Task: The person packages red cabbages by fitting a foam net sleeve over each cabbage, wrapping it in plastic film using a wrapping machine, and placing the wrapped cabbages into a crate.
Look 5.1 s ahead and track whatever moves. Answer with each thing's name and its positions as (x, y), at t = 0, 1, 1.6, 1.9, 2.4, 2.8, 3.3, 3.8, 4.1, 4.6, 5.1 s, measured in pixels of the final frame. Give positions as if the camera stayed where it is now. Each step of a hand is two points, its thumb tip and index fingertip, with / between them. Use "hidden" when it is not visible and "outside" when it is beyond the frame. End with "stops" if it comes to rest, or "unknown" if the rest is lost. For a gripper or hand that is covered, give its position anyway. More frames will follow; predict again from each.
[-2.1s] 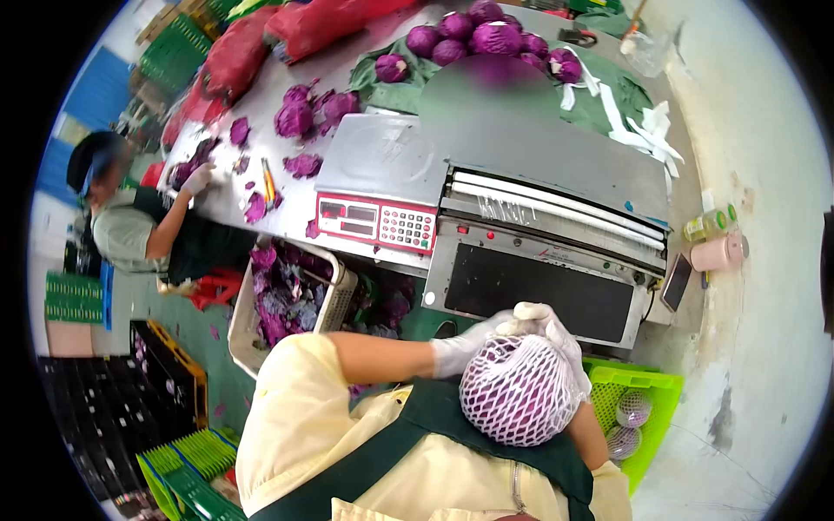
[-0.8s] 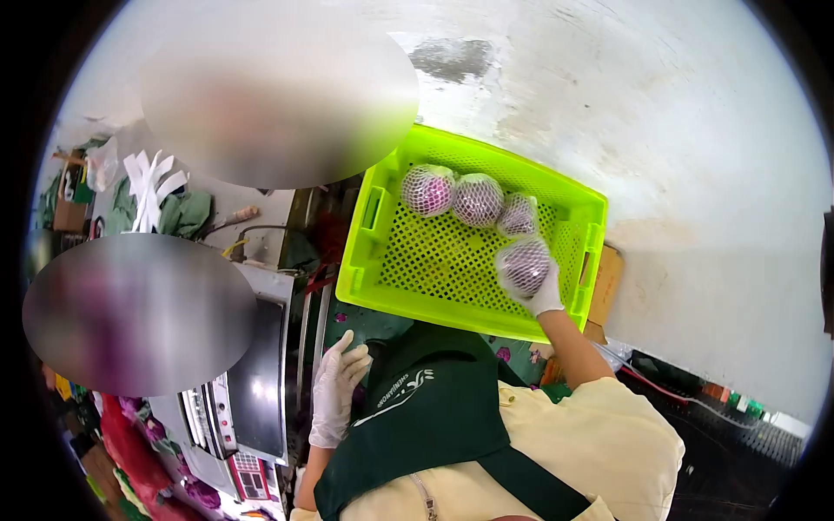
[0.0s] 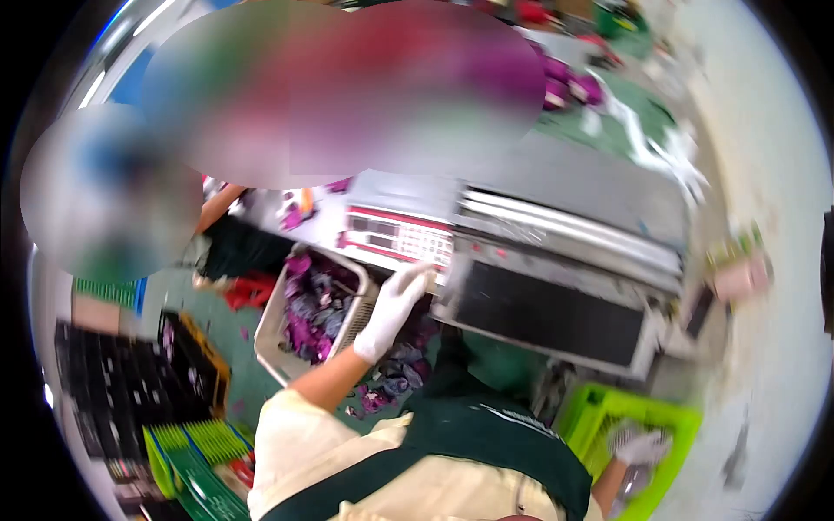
red cabbage: hidden (330, 123) (428, 150) (426, 154) (417, 160) (417, 160) (417, 160) (417, 160) (407, 190) (399, 265) (586, 213)
white foam net sleeve: hidden hidden hidden (691, 165) (657, 251) (524, 290) (483, 217) (413, 151) (401, 184) (397, 262) (586, 220)
left hand: (424, 276)/(428, 259) (337, 134)/(318, 122) (426, 163)/(412, 124) (427, 157)/(404, 126) (605, 193)/(605, 162) (534, 193)/(537, 189) (456, 227)/(472, 227) (374, 166)/(374, 173) (374, 180)/(397, 178) (367, 202)/(407, 207) (498, 161)/(509, 146)
right hand: (658, 423)/(666, 427) (640, 354)/(650, 359) (718, 247)/(719, 238) (693, 195)/(689, 184) (620, 203)/(619, 209) (552, 198)/(544, 176) (498, 162)/(491, 155) (437, 127)/(449, 132) (415, 145)/(418, 152) (434, 215)/(426, 221) (628, 189)/(582, 185)

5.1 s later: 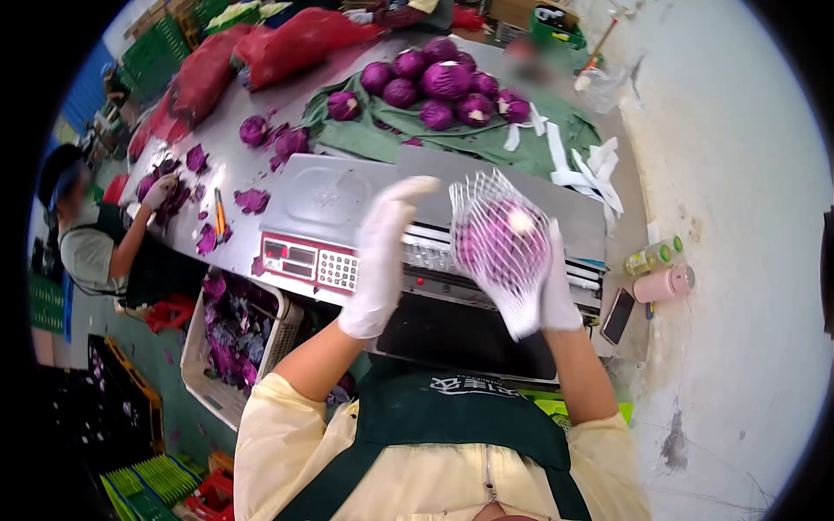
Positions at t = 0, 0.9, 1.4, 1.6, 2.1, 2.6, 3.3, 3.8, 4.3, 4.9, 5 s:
red cabbage: (502, 244) (530, 194) (530, 194) (530, 194) (514, 281) (495, 350) (476, 389) (448, 438) (560, 473) (550, 480) (576, 476)
white foam net sleeve: (502, 251) (530, 194) (530, 194) (530, 194) (514, 281) (495, 350) (476, 389) (448, 438) (560, 473) (550, 480) (576, 476)
clear plastic film sheet: hidden (506, 267) (513, 265) (539, 191) (521, 277) (497, 344) (477, 389) (451, 439) (562, 474) (550, 480) (576, 476)
left hand: (413, 201)/(424, 180) (422, 218)/(447, 202) (435, 236)/(438, 236) (466, 188)/(463, 133) (522, 235)/(517, 257) (444, 366)/(447, 343) (486, 383)/(486, 390) (501, 393)/(501, 396) (561, 417)/(564, 410) (498, 375)/(506, 364) (465, 334)/(473, 316)
right hand: (545, 219)/(498, 215) (591, 270)/(584, 239) (593, 275)/(595, 281) (621, 183)/(617, 178) (554, 302)/(529, 282) (550, 373)/(533, 368) (486, 389)/(474, 380) (441, 394)/(433, 379) (555, 473)/(571, 462) (573, 471)/(577, 469) (589, 447)/(598, 445)

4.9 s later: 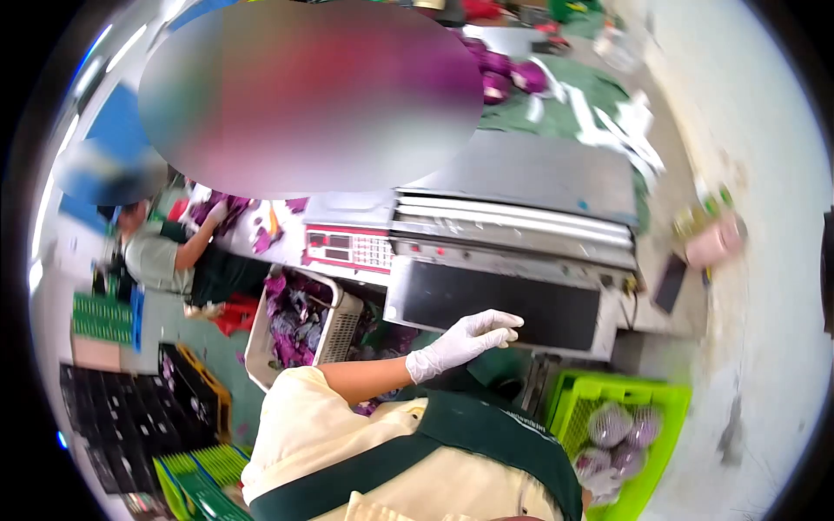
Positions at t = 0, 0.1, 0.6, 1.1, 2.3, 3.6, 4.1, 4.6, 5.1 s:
red cabbage: (594, 468) (620, 462) hidden hidden hidden hidden hidden hidden hidden
red cabbage: (327, 146) (327, 146) (327, 146) (327, 146) (338, 128) (367, 176) stops
white foam net sleeve: (594, 468) (620, 462) hidden hidden hidden hidden hidden hidden hidden
white foam net sleeve: hidden hidden hidden hidden hidden hidden (624, 98) (541, 234) (460, 256)
clear plastic film sheet: (594, 468) (620, 462) hidden hidden hidden hidden hidden hidden hidden
left hand: (506, 330)/(518, 321) (467, 287)/(477, 270) (343, 143)/(318, 128) (302, 124)/(278, 128) (337, 129)/(330, 119) (353, 163)/(344, 142) (353, 177)/(351, 160) (494, 187)/(492, 169) (409, 219)/(408, 221)
right hand: (621, 457)/(626, 456) (636, 429)/(647, 427) (621, 335)/(626, 333) (618, 322)/(618, 323) (622, 336)/(626, 338) (657, 173)/(656, 169) (624, 118)/(627, 114) (546, 220)/(541, 265) (441, 228)/(437, 219)

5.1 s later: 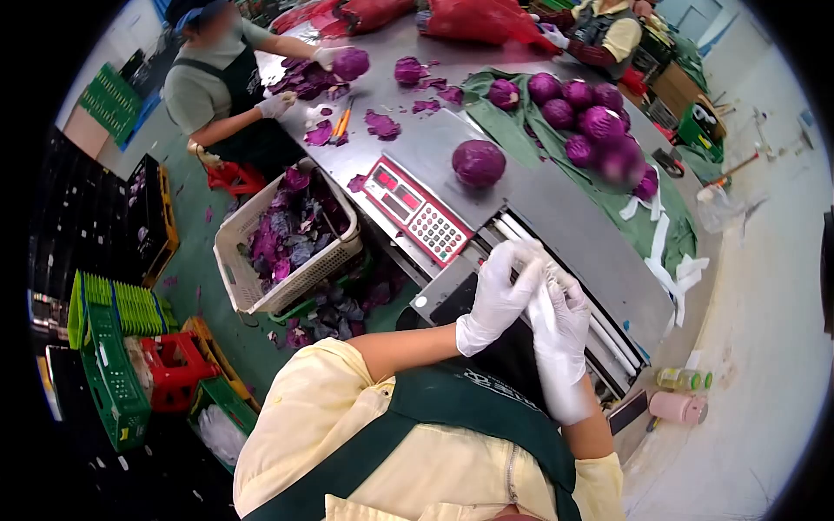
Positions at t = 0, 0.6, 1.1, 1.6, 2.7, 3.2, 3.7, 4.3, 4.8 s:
red cabbage: (478, 164) (478, 164) (464, 172) (511, 338) (618, 274) (618, 274) (618, 289) (544, 373) (500, 410)
white foam net sleeve: (547, 319) (488, 167) (468, 181) (516, 328) (619, 274) (619, 274) (619, 287) (544, 372) (500, 409)
clear plastic film sheet: hidden hidden hidden hidden (576, 310) (623, 309) (619, 289) (536, 360) (495, 405)
left hand: (534, 261)/(531, 261) (447, 176)/(465, 185) (424, 146)/(465, 161) (505, 238)/(517, 231) (516, 236)/(549, 239) (573, 229)/(577, 234) (635, 275)/(632, 265) (505, 349)/(505, 342) (456, 362)/(453, 375)
right hand: (552, 287)/(548, 273) (505, 128)/(516, 130) (512, 157)/(500, 161) (560, 306)/(535, 290) (639, 365)/(644, 336) (682, 351)/(680, 354) (627, 312)/(637, 275) (563, 398)/(547, 389) (532, 428)/(523, 432)

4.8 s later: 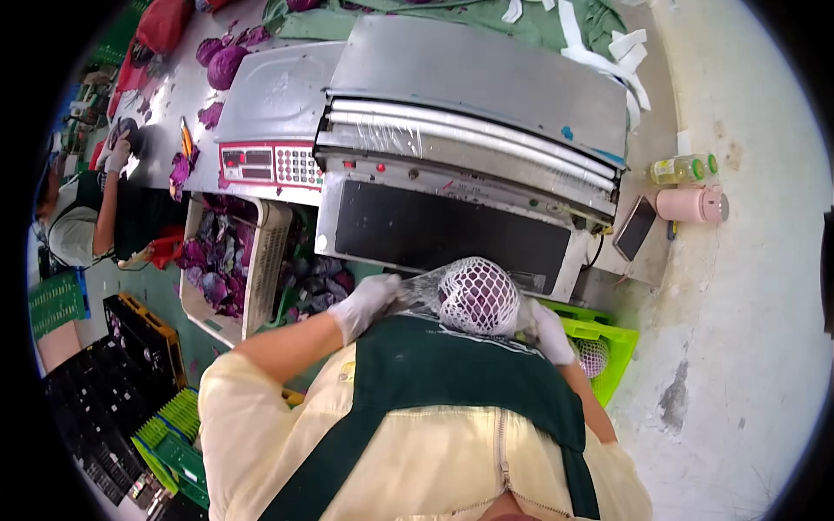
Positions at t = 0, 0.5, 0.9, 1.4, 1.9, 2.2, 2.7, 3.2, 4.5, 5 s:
red cabbage: (477, 298) (489, 321) (296, 291) (237, 97) (233, 96) (249, 83) (556, 392) (532, 399) hidden hidden
red cabbage: (228, 68) (228, 68) (228, 68) (228, 68) (228, 68) (228, 68) hidden hidden (224, 52) (285, 64)
white foam net sleeve: (477, 298) (489, 321) (295, 291) (237, 97) (233, 96) (249, 83) (556, 392) (532, 399) hidden hidden
clear plastic film sheet: (467, 297) (488, 322) (291, 292) (235, 97) (233, 96) (249, 83) (556, 392) (532, 399) hidden hidden
left hand: (399, 276)/(404, 290) (478, 259)/(472, 257) (300, 196)/(305, 190) (228, 87)/(232, 81) (164, 112)/(178, 105) (213, 99)/(230, 74) (534, 283)/(542, 251) (545, 285)/(547, 274) (226, 56)/(207, 37) (294, 79)/(271, 30)
right hand: (525, 302)/(518, 310) (491, 274)/(475, 271) (290, 262)/(287, 203) (243, 64)/(260, 78) (238, 60)/(277, 49) (240, 85)/(291, 53) (567, 406)/(564, 397) (545, 413)/(530, 415) (626, 280)/(633, 279) (668, 153)/(668, 148)

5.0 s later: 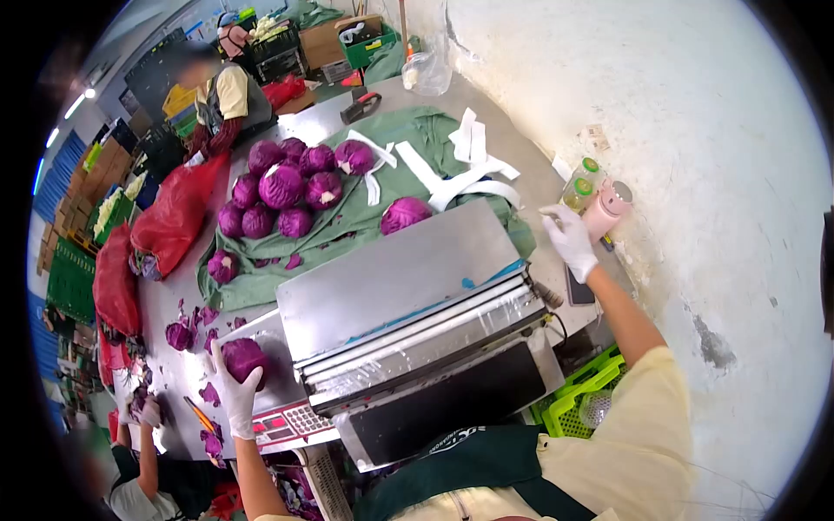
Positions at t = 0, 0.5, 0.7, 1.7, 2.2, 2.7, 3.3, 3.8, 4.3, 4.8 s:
red cabbage: (242, 362) (246, 362) (244, 371) (244, 383) (244, 383) (268, 373) (314, 485) (449, 440) (473, 333) (397, 274)
white foam net sleeve: (467, 180) (457, 176) (453, 152) (371, 491) (294, 452) (243, 376) (265, 505) (428, 476) (458, 365) (388, 287)
left hand: (256, 372)/(214, 342) (263, 374)/(214, 349) (258, 377)/(210, 370) (305, 420)/(304, 418) (282, 444)/(289, 439) (237, 392)/(240, 388) (250, 429)/(290, 424) (378, 426)/(407, 412) (429, 432)/(413, 424) (333, 266)/(351, 249)
right hand: (546, 220)/(543, 214) (455, 181)/(455, 178) (463, 133)/(461, 136) (308, 416)/(295, 406) (280, 388)/(283, 389) (255, 343)/(257, 343) (271, 463)/(282, 458) (465, 390)/(433, 403) (458, 324)/(442, 305) (414, 228)/(400, 238)

